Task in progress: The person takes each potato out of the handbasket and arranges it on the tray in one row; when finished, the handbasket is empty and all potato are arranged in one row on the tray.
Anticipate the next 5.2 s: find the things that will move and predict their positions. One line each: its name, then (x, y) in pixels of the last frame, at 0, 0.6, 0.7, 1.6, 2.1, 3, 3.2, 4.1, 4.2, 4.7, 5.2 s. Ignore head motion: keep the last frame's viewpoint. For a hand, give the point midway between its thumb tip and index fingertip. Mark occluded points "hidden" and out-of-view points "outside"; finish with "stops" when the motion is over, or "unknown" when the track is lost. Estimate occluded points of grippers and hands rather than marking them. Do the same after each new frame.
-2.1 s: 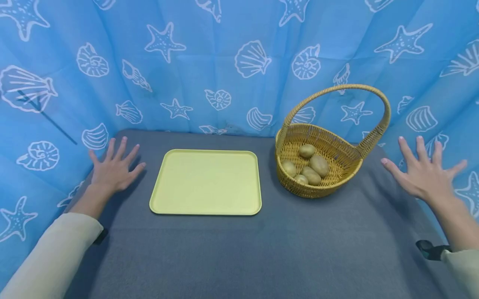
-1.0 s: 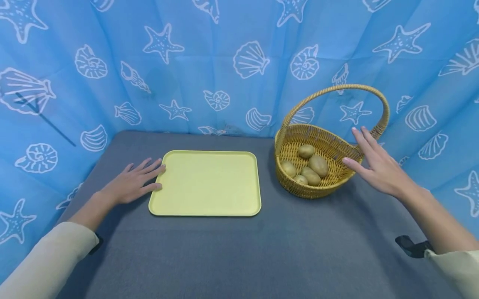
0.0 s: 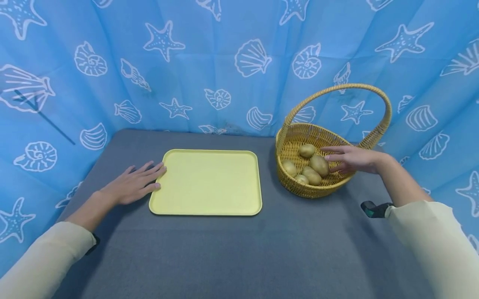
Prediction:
large brown potato: (320, 165) (317, 164) (315, 163) (315, 162) (294, 163) (195, 197) (185, 200) (163, 201) stops
right hand: (328, 154) (322, 157) (320, 158) (320, 157) (299, 158) (196, 193) (185, 197) (168, 196) (168, 197) (192, 193) (276, 168)

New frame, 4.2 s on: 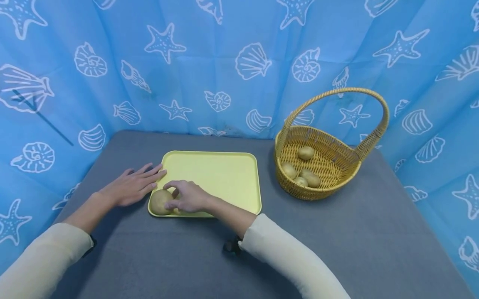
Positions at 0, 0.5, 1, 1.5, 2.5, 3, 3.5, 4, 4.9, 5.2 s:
oblong brown potato: (310, 178) (310, 178) (310, 178) (310, 178) (306, 175) (303, 172) (308, 166) (301, 162) (226, 192) (207, 200)
right hand: (168, 198) (192, 195) (277, 170) (313, 168) (308, 172) (306, 171) (309, 166) (303, 162) (227, 193) (208, 201)

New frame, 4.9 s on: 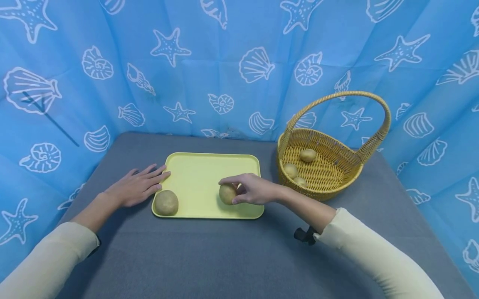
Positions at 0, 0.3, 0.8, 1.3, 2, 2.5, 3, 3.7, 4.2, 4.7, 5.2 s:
oblong brown potato: (229, 194) (210, 201) (189, 205) stops
right hand: (230, 194) (211, 202) (190, 203) (191, 201) (253, 179) (299, 163) (309, 152) (311, 147) (310, 148) stops

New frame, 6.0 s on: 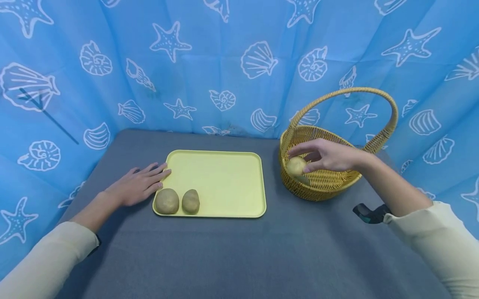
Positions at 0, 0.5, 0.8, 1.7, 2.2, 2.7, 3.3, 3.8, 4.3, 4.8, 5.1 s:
small speckled potato: (296, 166) (248, 187) (226, 198) (205, 205) stops
small round potato: (302, 180) (302, 180) (302, 180) (302, 180) (302, 180) (302, 180) (302, 180) (302, 180) (303, 180) (301, 173) (295, 169)
right hand: (298, 163) (250, 186) (228, 198) (209, 203) (221, 197) (262, 174) (303, 169) (310, 177) (308, 182) (306, 171) (299, 166)

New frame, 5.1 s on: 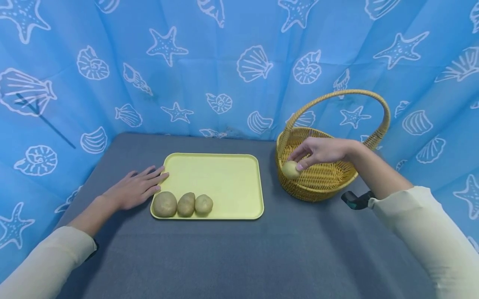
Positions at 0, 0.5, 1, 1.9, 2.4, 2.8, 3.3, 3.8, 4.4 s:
small round potato: (291, 169) (252, 190) (221, 208) (229, 204) stops
right hand: (295, 167) (256, 187) (226, 207) (244, 191) (283, 167) (300, 161) (301, 163) (296, 167) (294, 170)

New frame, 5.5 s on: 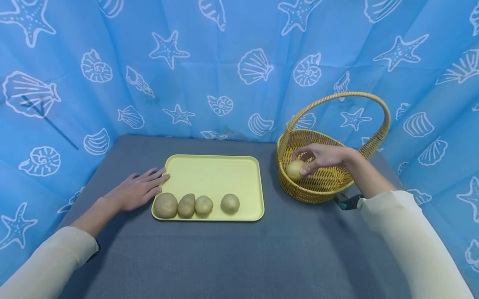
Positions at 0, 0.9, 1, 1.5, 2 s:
pale yellow potato: (296, 169) (264, 194) (260, 198) (243, 207) (239, 205)
right hand: (301, 168) (269, 193) (265, 198) (247, 204) (242, 200)

